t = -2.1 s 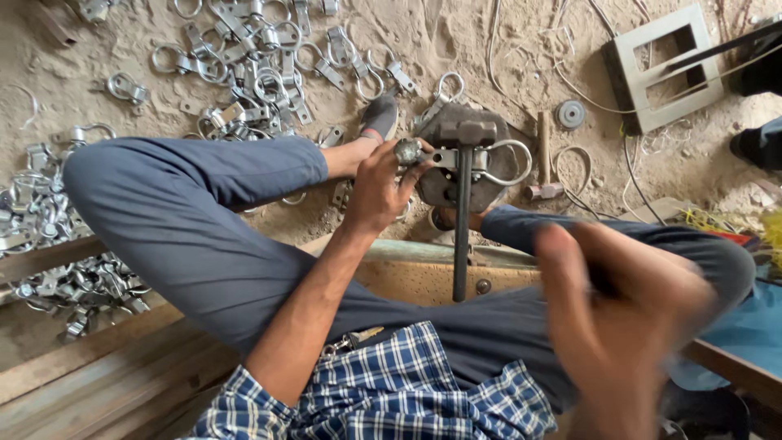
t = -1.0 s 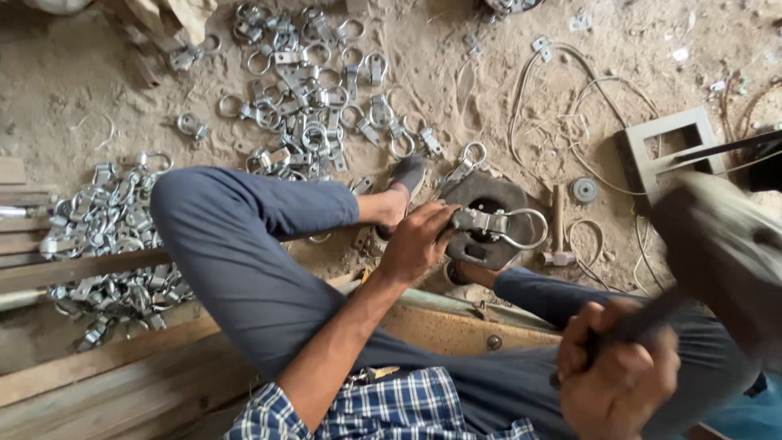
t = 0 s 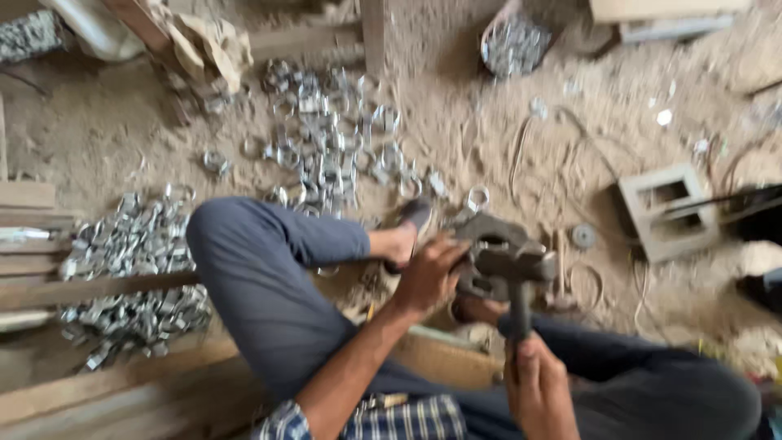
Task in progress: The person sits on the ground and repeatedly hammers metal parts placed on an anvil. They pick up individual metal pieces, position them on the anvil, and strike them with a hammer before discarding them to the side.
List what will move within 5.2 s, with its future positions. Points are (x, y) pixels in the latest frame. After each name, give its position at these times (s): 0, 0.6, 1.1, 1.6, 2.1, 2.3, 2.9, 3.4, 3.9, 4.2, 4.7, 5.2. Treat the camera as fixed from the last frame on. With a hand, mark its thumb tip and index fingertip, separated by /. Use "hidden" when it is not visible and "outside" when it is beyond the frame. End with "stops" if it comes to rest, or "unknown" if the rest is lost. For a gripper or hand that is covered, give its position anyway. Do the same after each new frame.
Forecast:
short sledge hammer with dark handle: (519, 297) (612, 268) (565, 320) (573, 303) (571, 297) (571, 299) (567, 296) (570, 295) (568, 297) (575, 294) outside outside
steel chisel with mushroomed head: (461, 254) (406, 225) (395, 219) (487, 155) (496, 249) (497, 275) (466, 234) (514, 214) (527, 221) stops
steel ring with long flat bracket: (486, 254) (496, 244) (481, 243) (486, 243) (505, 232) (500, 234) (491, 239) (528, 227) (495, 239) (485, 242) (482, 243) (477, 241)
left hand: (461, 267)/(466, 243) (438, 238)/(420, 229) (424, 222)/(411, 230) (499, 182)/(484, 175) (517, 308)/(497, 255) (487, 298)/(484, 268) (473, 254)/(466, 247) (537, 221)/(521, 220) (533, 230)/(531, 211) stops
right hand: (522, 330)/(499, 340) (613, 275)/(587, 291) (567, 316)/(557, 332) (570, 296)/(554, 312) (567, 291)/(553, 308) (566, 291)/(553, 309) (570, 289)/(551, 307) (571, 289)/(552, 307) (567, 294)/(551, 312) (581, 291)/(556, 311) (682, 299)/(651, 305) (649, 300)/(655, 296)

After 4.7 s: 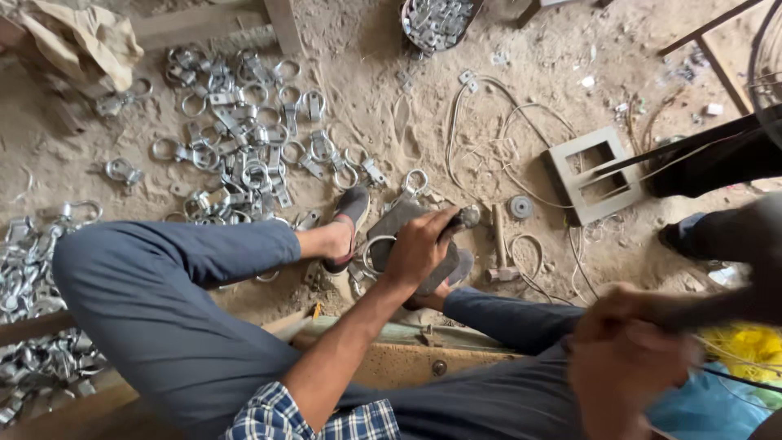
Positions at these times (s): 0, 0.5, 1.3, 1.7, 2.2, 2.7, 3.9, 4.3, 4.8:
short sledge hammer with dark handle: (721, 293) (738, 292) (552, 301) (540, 292) (539, 293) (534, 292) (520, 288) (524, 290) (643, 300)
steel chisel with mushroomed head: (458, 221) (458, 222) (428, 201) (438, 213) (445, 213) (452, 225) (466, 223) (466, 225) (456, 221)
steel ring with long flat bracket: (409, 244) (407, 243) (433, 232) (419, 238) (412, 243) (408, 247) (404, 246) (406, 247) (399, 241)
left hand: (456, 227)/(457, 203) (461, 227)/(459, 207) (450, 210)/(445, 198) (455, 218)/(450, 212) (456, 221)/(455, 210) (456, 231)/(461, 208) (459, 234)/(465, 214) (459, 238)/(464, 212) (448, 238)/(457, 210)
right hand: (590, 293)/(565, 299) (559, 298)/(567, 291) (567, 312)/(527, 324) (558, 302)/(518, 317) (559, 302)/(521, 318) (553, 301)/(516, 319) (540, 296)/(505, 314) (532, 296)/(508, 316) (560, 305)/(550, 304)

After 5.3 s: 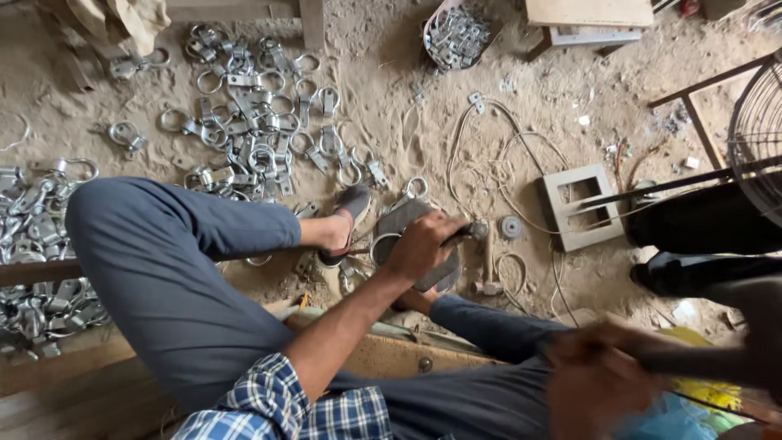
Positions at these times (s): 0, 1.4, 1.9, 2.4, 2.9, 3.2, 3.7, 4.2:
short sledge hammer with dark handle: (703, 357) (517, 317) (511, 315) (505, 314) (510, 318) (513, 321) (516, 321) (510, 320)
steel chisel with mushroomed head: (467, 231) (411, 180) (390, 183) (390, 286) (388, 282) (342, 238) (350, 209) (360, 205)
steel ring with long flat bracket: (408, 242) (417, 256) (417, 256) (414, 255) (415, 253) (407, 241) (411, 246) (416, 249)
left hand: (454, 240)/(464, 220) (415, 187)/(414, 203) (399, 205)/(387, 181) (380, 298)/(384, 275) (380, 293)/(391, 265) (378, 250)/(361, 249) (380, 229)/(366, 225) (385, 227)/(369, 220)
right hand: (537, 318)/(541, 315) (518, 317)/(503, 332) (514, 315)/(500, 332) (505, 312)/(492, 328) (511, 316)/(498, 330) (514, 318)/(501, 331) (516, 317)/(503, 330) (506, 315)/(496, 332)

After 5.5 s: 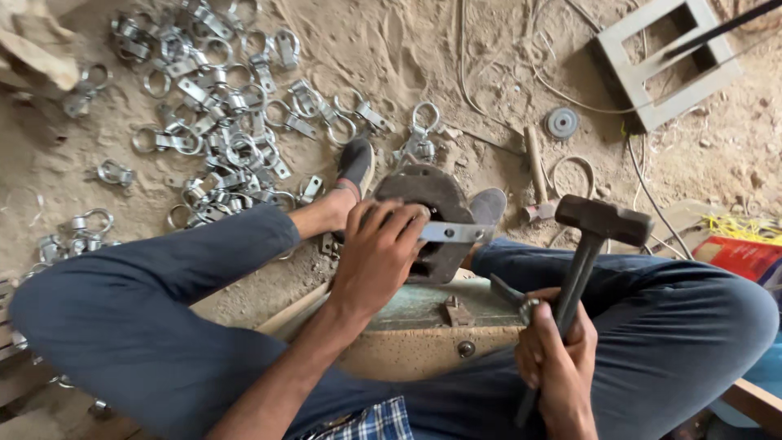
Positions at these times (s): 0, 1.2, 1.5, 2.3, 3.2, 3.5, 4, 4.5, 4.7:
short sledge hammer with dark handle: (578, 279) (598, 248) (621, 299) (572, 247) (545, 220) (556, 289) (612, 304) (626, 339) (615, 336)
steel chisel with mushroomed head: (513, 297) (508, 278) (524, 315) (493, 277) (486, 246) (478, 245) (502, 275) (435, 231) (437, 240)
steel ring with long flat bracket: (430, 231) (424, 250) (436, 240) (433, 242) (411, 237) (406, 236) (416, 242) (422, 241) (418, 233)
left hand: (424, 245)/(425, 218) (413, 251)/(420, 231) (418, 247)/(416, 249) (437, 259)/(436, 229) (477, 261)/(475, 231) (472, 261)/(468, 234) (467, 278)/(477, 251) (453, 247)/(454, 227) (465, 253)/(461, 232)
right hand: (542, 304)/(530, 301) (564, 296)/(544, 290) (580, 339)/(560, 327) (540, 280)/(526, 276) (528, 246)/(507, 245) (557, 325)/(542, 339) (599, 362)/(582, 372) (630, 385)/(582, 382) (620, 376)/(577, 378)

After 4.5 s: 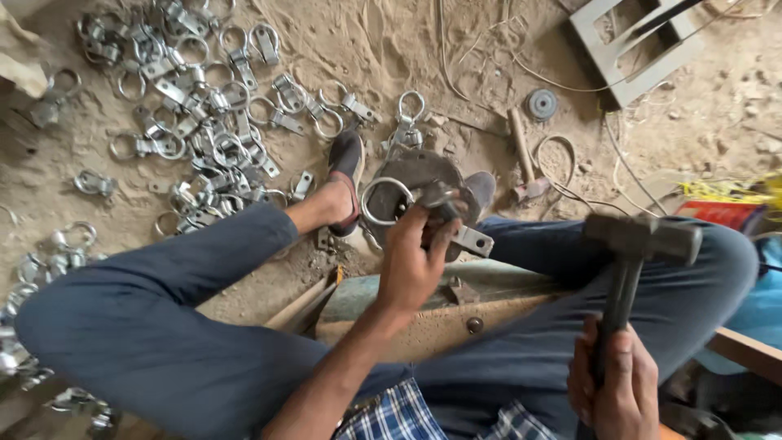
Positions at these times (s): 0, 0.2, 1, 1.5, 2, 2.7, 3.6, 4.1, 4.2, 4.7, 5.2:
short sledge hammer with dark handle: (624, 291) (612, 290) (593, 286) (716, 300) (616, 276) (629, 283) (639, 290) (641, 293) (641, 292) (576, 287) (512, 293)
steel chisel with mushroomed head: (437, 208) (440, 216) (461, 208) (473, 217) (481, 217) (340, 197) (442, 246) (446, 243) (449, 241) (469, 239) (467, 227)
steel ring with long flat bracket: (423, 220) (420, 211) (427, 211) (416, 212) (415, 209) (413, 217) (413, 210) (421, 212) (421, 212) (405, 211) (401, 209)
left hand: (457, 222)/(455, 202) (468, 227)/(463, 206) (479, 216)/(473, 202) (484, 228)/(482, 209) (483, 233)/(480, 207) (360, 211)/(348, 191) (448, 238)/(455, 223) (455, 239)/(459, 221) (460, 239)/(459, 221) (459, 220)/(476, 211) (454, 238)/(461, 217)
right hand: (633, 331)/(587, 335) (620, 325)/(580, 333) (601, 320)/(568, 333) (645, 322)/(630, 326) (608, 324)/(595, 343) (643, 312)/(606, 325) (652, 314)/(609, 326) (657, 316)/(611, 329) (657, 314)/(610, 328) (577, 330)/(569, 336) (524, 333)/(540, 313)

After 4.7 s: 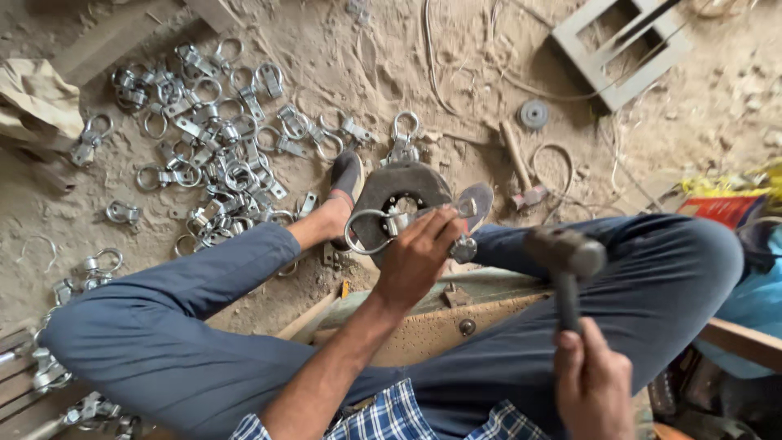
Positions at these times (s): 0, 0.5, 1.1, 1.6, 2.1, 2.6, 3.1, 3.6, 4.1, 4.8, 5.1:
short sledge hammer with dark handle: (567, 291) (504, 298) (513, 307) (615, 316) (617, 311) (619, 311) (621, 304) (537, 241) (573, 219) (578, 212) (579, 215)
steel chisel with mushroomed head: (459, 247) (459, 236) (449, 248) (330, 247) (347, 262) (337, 222) (331, 245) (487, 287) (494, 262) (499, 255) (501, 259)
steel ring with long flat bracket: (401, 224) (400, 223) (399, 229) (400, 228) (403, 228) (405, 231) (406, 227) (406, 227) (416, 230) stops
left hand: (450, 229)/(462, 219) (449, 248)/(452, 227) (453, 256)/(450, 227) (352, 262)/(339, 235) (350, 243)/(347, 243) (350, 224)/(348, 221) (347, 252)/(344, 239) (477, 287)/(476, 267) (438, 238)/(432, 217) (436, 227)/(432, 209) (433, 228)/(436, 209)
right hand: (569, 333)/(563, 340) (516, 337)/(532, 317) (524, 356)/(532, 338) (629, 348)/(592, 363) (632, 342)/(597, 366) (635, 336)/(601, 367) (599, 351)/(589, 346) (504, 289)/(503, 281) (533, 267)/(531, 270) (539, 261)/(537, 256) (539, 262)/(538, 263)

